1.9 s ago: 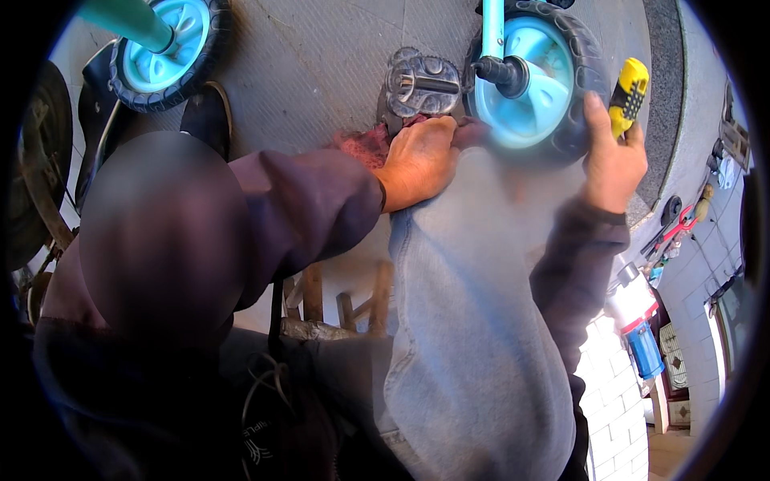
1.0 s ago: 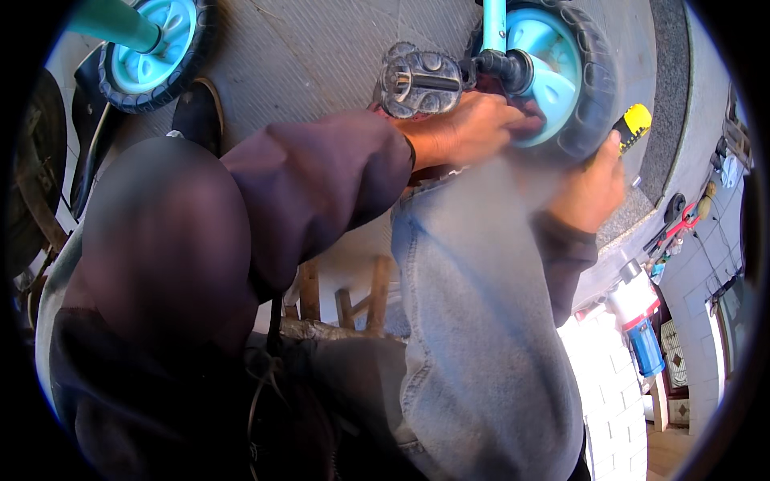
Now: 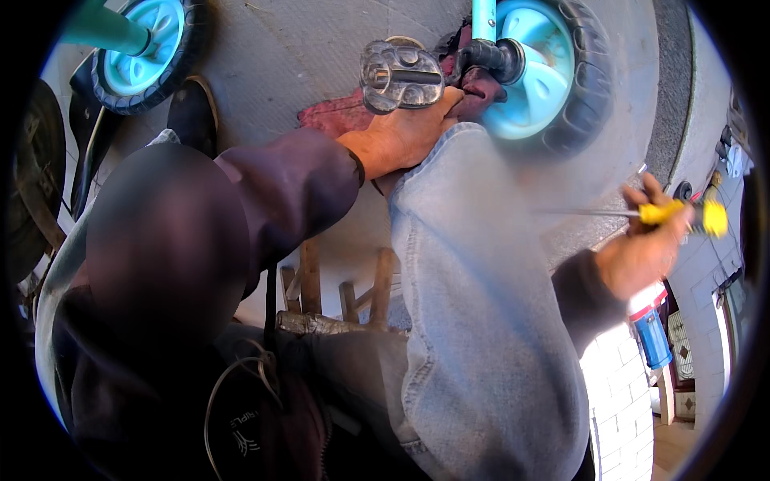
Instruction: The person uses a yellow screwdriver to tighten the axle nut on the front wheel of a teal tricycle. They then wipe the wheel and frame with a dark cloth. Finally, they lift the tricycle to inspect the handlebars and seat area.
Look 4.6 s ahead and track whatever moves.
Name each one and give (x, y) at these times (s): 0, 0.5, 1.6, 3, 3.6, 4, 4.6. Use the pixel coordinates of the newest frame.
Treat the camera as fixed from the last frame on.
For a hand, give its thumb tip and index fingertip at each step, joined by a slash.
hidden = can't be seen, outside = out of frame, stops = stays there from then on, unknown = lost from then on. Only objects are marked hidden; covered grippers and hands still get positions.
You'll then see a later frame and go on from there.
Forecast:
yellow-handled screwdriver: (656, 214) (657, 215) (572, 196) (619, 193) (583, 146) (608, 160) (613, 169)
left hand: (455, 125)/(456, 94) (471, 137)/(475, 115) (470, 127)/(478, 91) (474, 150)/(490, 110) (476, 152)/(488, 112) (478, 155)/(498, 117) (473, 151)/(484, 116)
right hand: (683, 213)/(655, 187) (660, 253)/(673, 193) (550, 191)/(570, 169) (590, 177)/(605, 157) (554, 139)/(563, 130) (577, 150)/(586, 137) (583, 166)/(593, 144)

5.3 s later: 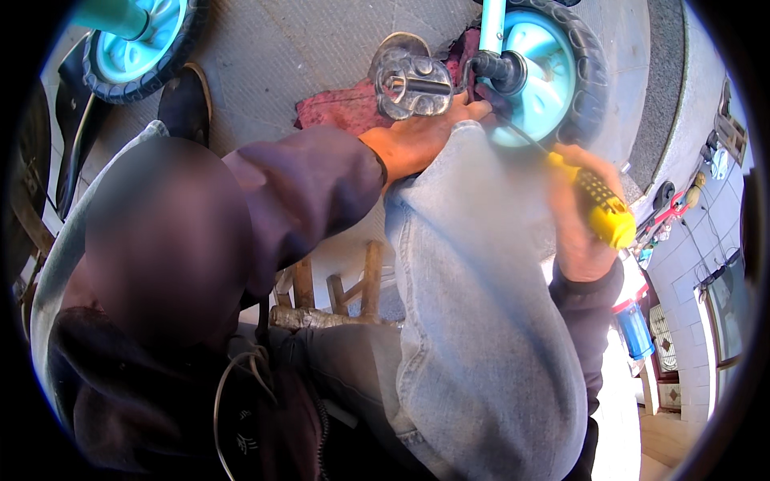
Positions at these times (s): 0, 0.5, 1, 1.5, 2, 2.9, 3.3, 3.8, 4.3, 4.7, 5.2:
yellow-handled screwdriver: (581, 183) (586, 154) (608, 156) (635, 158) (642, 217) (597, 215) (593, 204) (568, 226) (589, 194) (566, 207) (603, 185)
left hand: (472, 148)/(485, 110) (481, 150)/(498, 126) (483, 152)/(494, 130) (475, 131)/(489, 127) (434, 126)/(440, 112) (470, 164)/(482, 146) (468, 162)/(485, 139) (476, 163)/(485, 143) (486, 145)/(499, 140) (469, 133)/(466, 126) (480, 140)/(479, 132)
right hand: (553, 172)/(565, 154) (557, 152)/(568, 140) (574, 156)/(582, 145) (611, 151)/(618, 135) (629, 218)/(641, 192) (578, 208)/(592, 182) (566, 201)/(578, 178) (543, 221)/(562, 193) (558, 191)/(571, 170) (536, 194)/(551, 174) (567, 180)/(576, 166)

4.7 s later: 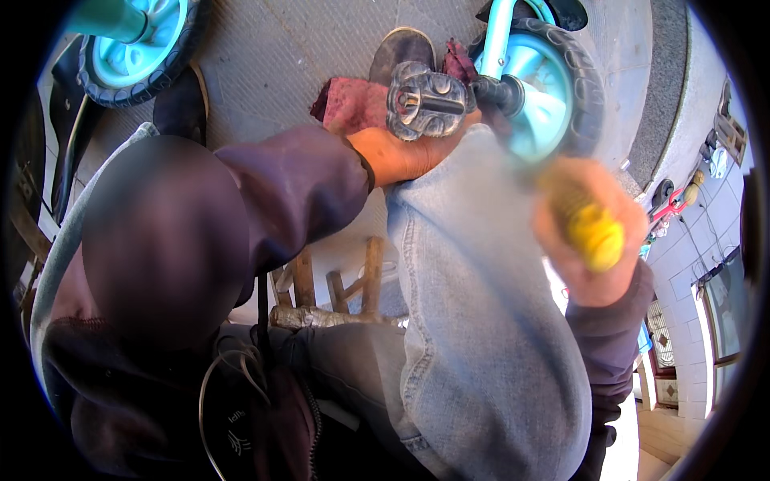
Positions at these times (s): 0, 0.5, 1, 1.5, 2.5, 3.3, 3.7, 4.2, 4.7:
yellow-handled screwdriver: (577, 214) (614, 193) (555, 258) (548, 263) (560, 258) (591, 251) (572, 244) (658, 288) (639, 227)
dark red cloth: (359, 106) (361, 102) (364, 106) (367, 103) (366, 102) (361, 103) (366, 98) (393, 43) (380, 22)
left hand: (476, 132)/(473, 124) (487, 139)/(486, 131) (488, 146)/(488, 137) (489, 151)/(491, 143) (474, 148)/(480, 139) (463, 145)/(477, 124) (460, 156)/(469, 139) (359, 12)/(354, 14) outside
right hand: (548, 200)/(564, 180) (579, 186)/(588, 172) (541, 233)/(558, 206) (533, 238)/(549, 202) (533, 235)/(551, 212) (561, 237)/(580, 213) (547, 229)/(569, 205) (662, 287)/(666, 268) (648, 223)/(657, 214)

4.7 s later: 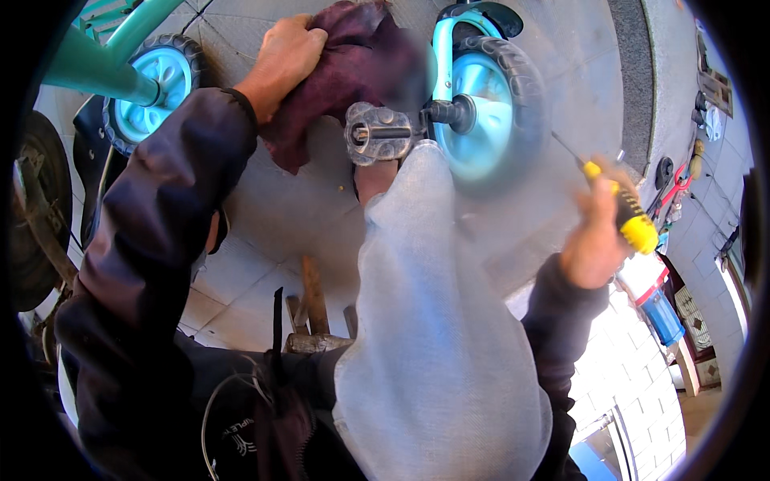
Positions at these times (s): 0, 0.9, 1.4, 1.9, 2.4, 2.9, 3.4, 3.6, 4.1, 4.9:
yellow-handled screwdriver: (611, 195) (560, 175) (568, 67) outside outside (661, 24) hidden hidden hidden (709, 188)
dark red cloth: (343, 75) (286, 89) (162, 152) (125, 160) (175, 165) hidden (122, 361) (123, 342) hidden (131, 90)
teal tricycle: (442, 70) (442, 70) (442, 70) outside outside outside (414, 46) (376, 63) outside outside
left hand: (314, 34)/(310, 31) (311, 46)/(319, 40) (130, 124)/(135, 126) (68, 123)/(97, 70) (24, 191)/(46, 144) unknown
right hand: (618, 187)/(626, 176) (534, 165)/(532, 160) (546, 64)/(550, 60) outside outside (636, 19)/(634, 25) (695, 65)/(686, 68) (706, 77)/(695, 74) unknown

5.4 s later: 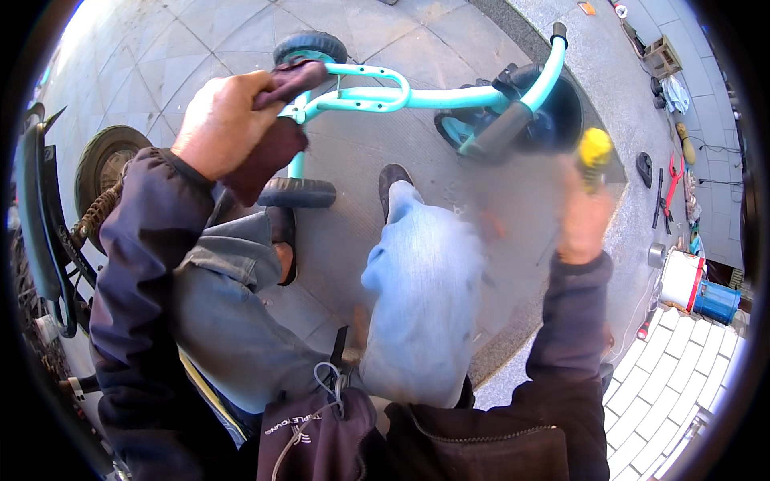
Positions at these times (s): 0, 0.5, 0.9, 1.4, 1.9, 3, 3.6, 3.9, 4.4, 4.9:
yellow-handled screwdriver: (593, 162) (540, 109) (578, 83) (570, 79) (566, 51) (615, 96) (596, 111) (593, 101) (599, 99) (588, 122)
dark red cloth: (269, 138) (304, 193) (310, 197) (311, 190) (314, 186) (339, 194) (318, 200) (312, 200) (308, 202) (338, 182)
teal tricycle: (415, 99) (409, 116) (416, 106) (422, 96) (429, 88) (439, 89) stops
left hand: (280, 110)/(271, 98) (319, 151)/(306, 144) (324, 150)/(308, 144) (320, 155)/(306, 147) (323, 158)/(312, 144) (353, 163)/(343, 151) (335, 159)/(321, 150) (332, 162)/(318, 153) (327, 168)/(313, 160) (350, 130)/(339, 123)
right hand: (559, 154)/(563, 161) (508, 102)/(509, 118) (538, 92)/(538, 96) (576, 98)/(575, 84) (566, 63)/(578, 55) (594, 114)/(603, 126) (571, 123)/(574, 133) (571, 115)/(573, 126) (576, 111)/(579, 122) (562, 125)/(548, 114)

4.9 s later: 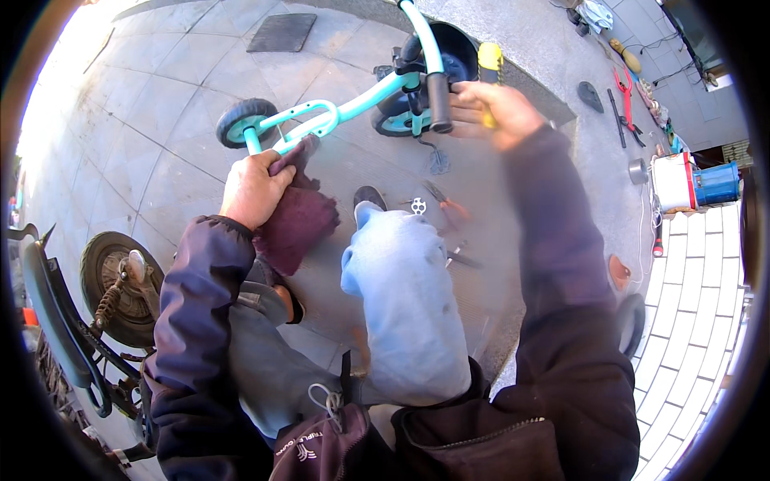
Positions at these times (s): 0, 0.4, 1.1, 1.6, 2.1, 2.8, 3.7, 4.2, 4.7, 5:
yellow-handled screwdriver: (488, 75) (471, 162) (443, 208) (438, 213) (449, 192) (498, 81) (479, 120) (484, 57) (493, 125) (536, 120)
dark red cloth: (296, 216) (351, 185) (351, 170) (281, 134) (276, 125) (308, 136) (319, 133) (300, 129) (325, 156) (414, 175)
teal tricycle: (349, 109) (366, 84) (372, 86) (341, 105) (337, 94) (362, 112) (376, 111) (358, 100) stops
left hand: (290, 170)/(281, 168) (362, 112)/(332, 121) (363, 108)/(342, 97) (282, 94)/(273, 85) (275, 89)/(266, 84) (295, 115)/(290, 105) (306, 110)/(301, 101) (298, 108)/(295, 98) (339, 116)/(317, 112) (447, 119)/(435, 133)
right hand: (463, 89)/(452, 86) (450, 190)/(445, 181) (427, 227)/(428, 223) (425, 230)/(426, 229) (433, 203)/(433, 203) (501, 50)/(485, 48) (473, 150)/(469, 159) (491, 89)/(487, 101) (478, 132)/(477, 149) (493, 113)/(494, 129)

